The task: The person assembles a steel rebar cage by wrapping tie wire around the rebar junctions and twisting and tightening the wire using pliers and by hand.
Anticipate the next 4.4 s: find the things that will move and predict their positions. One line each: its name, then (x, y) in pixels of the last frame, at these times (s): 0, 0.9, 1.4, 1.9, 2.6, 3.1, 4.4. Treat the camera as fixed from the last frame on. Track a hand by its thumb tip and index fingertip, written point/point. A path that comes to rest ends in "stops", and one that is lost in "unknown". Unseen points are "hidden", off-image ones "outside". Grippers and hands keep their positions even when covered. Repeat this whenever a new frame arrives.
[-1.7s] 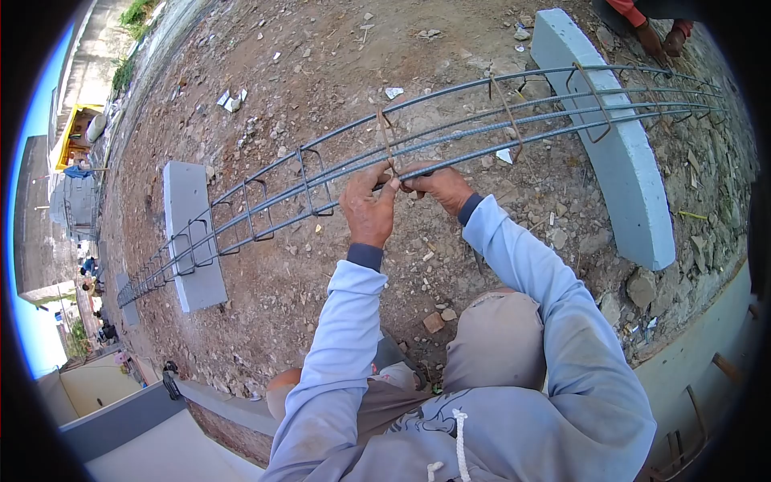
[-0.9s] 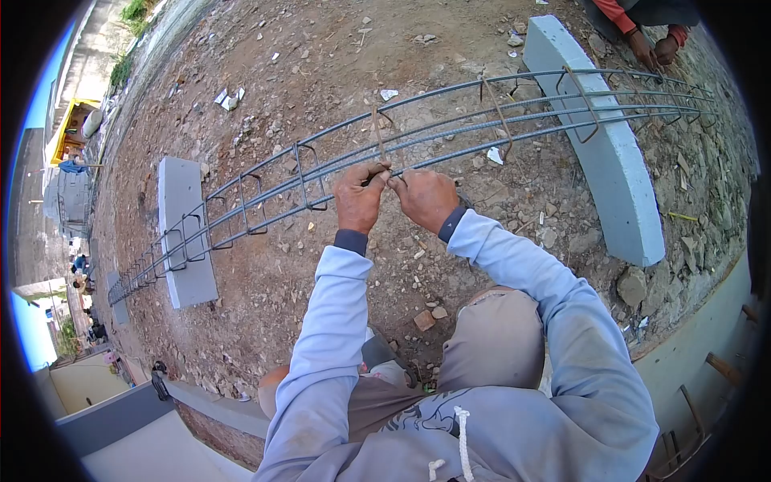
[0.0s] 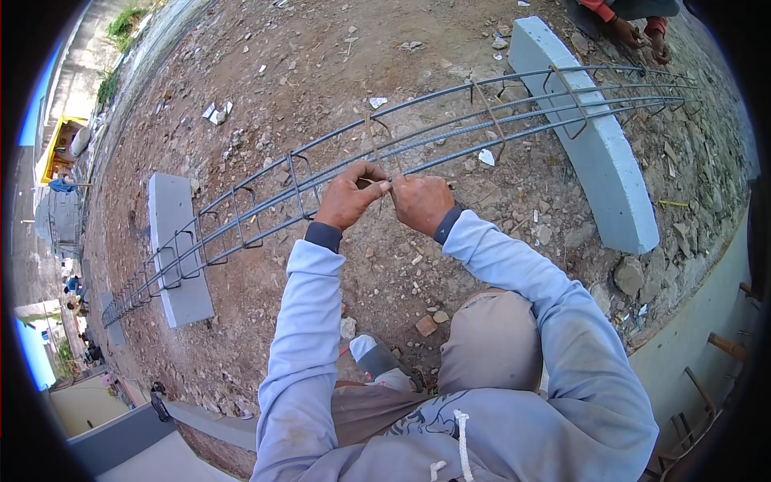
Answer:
left hand: (388, 185)/(383, 179) (381, 190)/(373, 187) (378, 193)/(379, 200) (384, 181)/(383, 189) (376, 170)/(370, 171) (377, 168)/(377, 170) (376, 195)/(388, 183)
right hand: (400, 193)/(405, 190) (388, 190)/(400, 188) (383, 195)/(400, 184) (390, 188)/(401, 190) (390, 187)/(401, 189) (389, 192)/(397, 192) (401, 203)/(417, 219)

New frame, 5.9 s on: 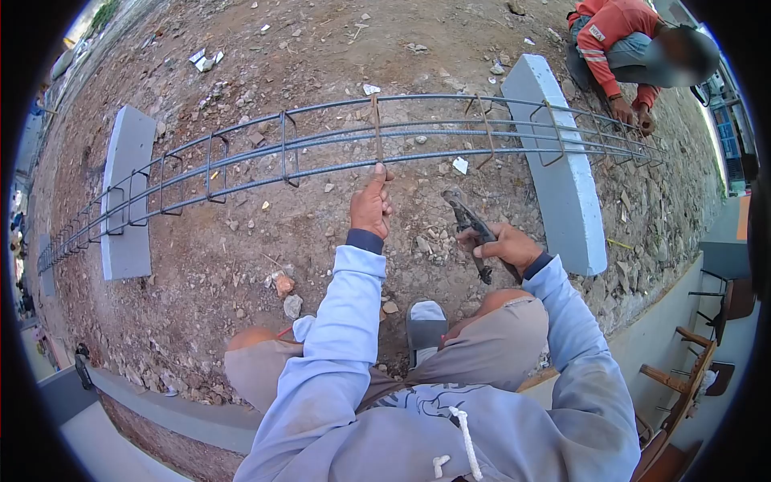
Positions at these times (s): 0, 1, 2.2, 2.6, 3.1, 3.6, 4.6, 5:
dark metal pliers: (473, 229) (411, 186) (422, 218) (420, 213) (425, 223) (427, 208) stops
left hand: (378, 168)/(389, 177) (381, 175)/(392, 177) (403, 169)/(416, 179) (408, 173)/(415, 182) (398, 173)/(421, 180) (413, 173)/(422, 180) (413, 180)/(424, 175) (416, 176)/(426, 186)
right hand: (478, 252)/(465, 240) (429, 205)/(436, 192) (429, 248)/(427, 257) (429, 263)/(458, 239) (431, 242)/(429, 261) (441, 254)/(470, 223) (443, 253)/(470, 219) (436, 246)/(458, 230)

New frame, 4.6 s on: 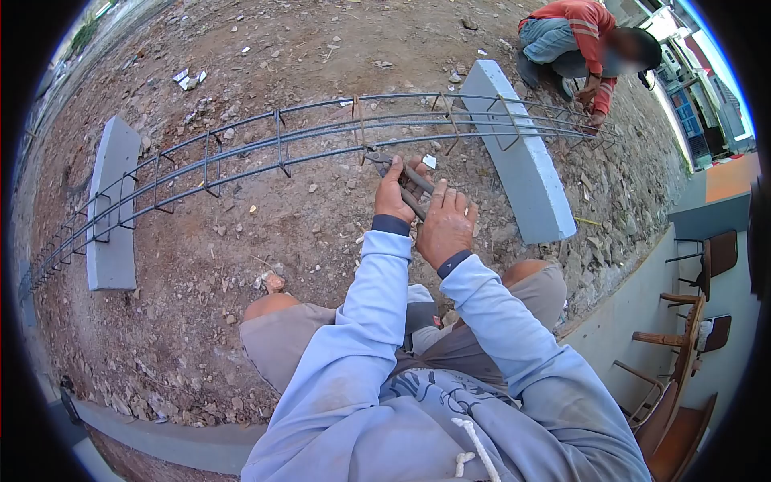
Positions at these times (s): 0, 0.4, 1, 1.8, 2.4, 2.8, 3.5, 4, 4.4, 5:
dark metal pliers: (408, 184) (406, 187) (399, 196) (387, 203) (333, 261) stops
thin tie wire: hidden hidden hidden hidden (365, 240) (382, 176) (465, 181) (452, 145) (453, 137) (454, 139)
left hand: (394, 159)/(402, 157) (396, 156)/(405, 167) (382, 162)/(403, 167) (363, 174)/(381, 174) (333, 210)/(325, 216) (379, 172)/(383, 176) (457, 138)/(449, 129) stops
right hand: (428, 218)/(447, 184) (420, 217)/(437, 202) (401, 216)/(401, 234) (396, 220)/(394, 239) (370, 246)/(371, 244) (389, 192)/(382, 195) (474, 185)/(467, 183) (453, 156)/(450, 151) (454, 142)/(450, 139) (455, 144)/(452, 144)

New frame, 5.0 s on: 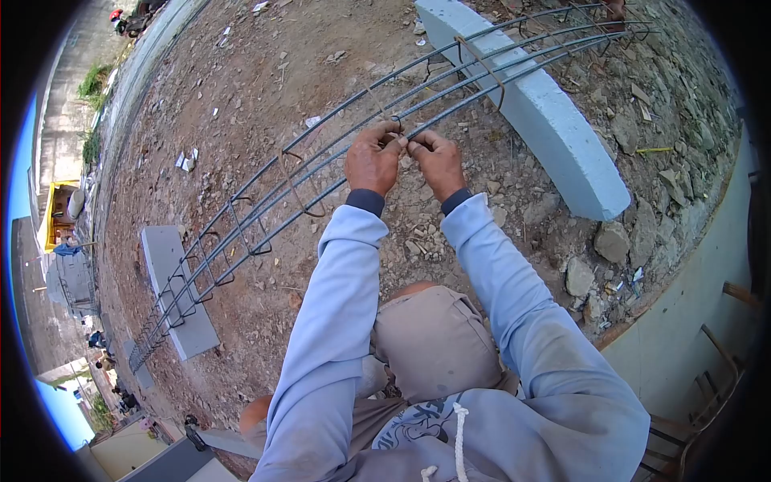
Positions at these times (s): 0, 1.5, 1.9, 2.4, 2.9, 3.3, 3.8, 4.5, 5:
left hand: (401, 141)/(395, 129) (404, 154)/(385, 136) (402, 153)/(388, 139) (399, 146)/(391, 136) (388, 135)/(390, 134) (390, 134)/(395, 129) (387, 133)/(390, 131) (387, 147)/(394, 137) (391, 155)/(402, 148)
right hand: (410, 145)/(409, 144) (409, 148)/(420, 144) (406, 142)/(420, 140) (399, 147)/(414, 142) (404, 143)/(414, 145) (406, 147)/(418, 151) (407, 149)/(420, 152) (408, 146)/(419, 154) (414, 155)/(411, 162)

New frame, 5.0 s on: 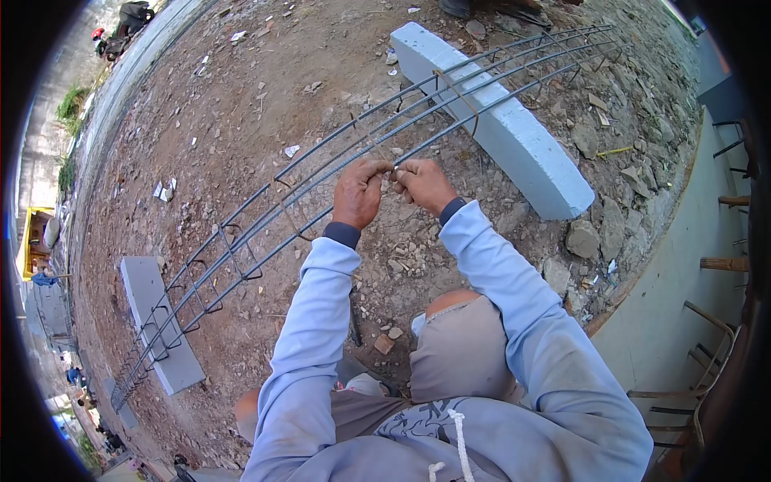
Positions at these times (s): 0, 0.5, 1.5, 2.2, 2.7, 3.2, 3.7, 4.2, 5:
dark metal pliers: (353, 323) (353, 323) hidden (339, 297) (342, 308) (415, 234) (429, 208) (423, 207) (420, 231)
left hand: (377, 175)/(386, 168) (380, 164)/(378, 160) (393, 161)/(389, 172) (347, 292)/(317, 283) (347, 290)/(328, 282) (403, 199)/(405, 203) (400, 187)/(401, 180) (398, 192)/(403, 181) (416, 177)/(421, 172)
right hand: (397, 174)/(394, 181) (410, 184)/(403, 188) (413, 173)/(417, 175) (405, 253)/(411, 263) (412, 260)/(423, 260) (436, 262)/(442, 256) (467, 223)/(471, 182) (476, 208)/(463, 165) (441, 240)/(454, 242)

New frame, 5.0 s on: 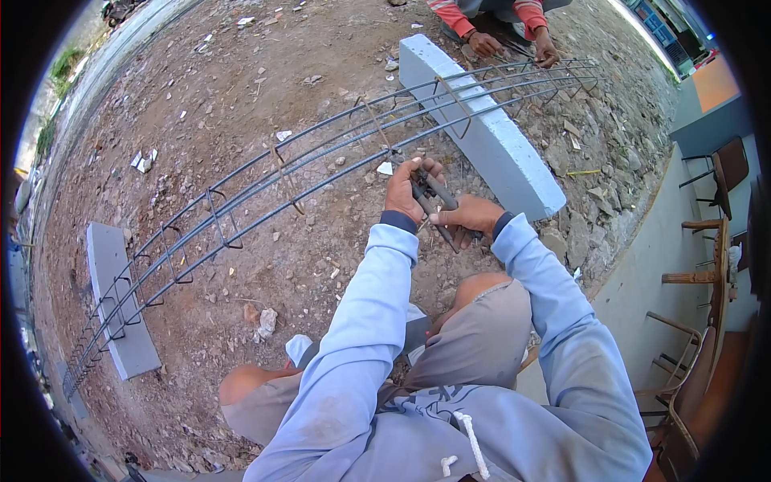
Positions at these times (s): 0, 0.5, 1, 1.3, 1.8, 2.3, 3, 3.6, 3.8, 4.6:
dark metal pliers: (430, 193) (435, 187) (437, 187) (440, 181) (431, 201) (440, 176) (430, 197) (435, 192) (429, 203) (416, 202)
left hand: (416, 160)/(420, 158) (418, 151)/(421, 162) (420, 155)/(427, 162) (421, 155)/(427, 160) (414, 160)/(425, 168) (421, 147)/(433, 156) (418, 164)/(419, 170) (371, 204)/(376, 207) (370, 183)/(386, 191) (395, 175)/(394, 176)
right hand: (435, 218)/(443, 225) (450, 214)/(457, 200) (446, 219)/(466, 192) (465, 208)/(473, 185) (438, 220)/(434, 238) (467, 207)/(480, 173) (433, 223)/(439, 231) (451, 221)/(463, 198) (434, 224)/(433, 232) (427, 232)/(425, 222)

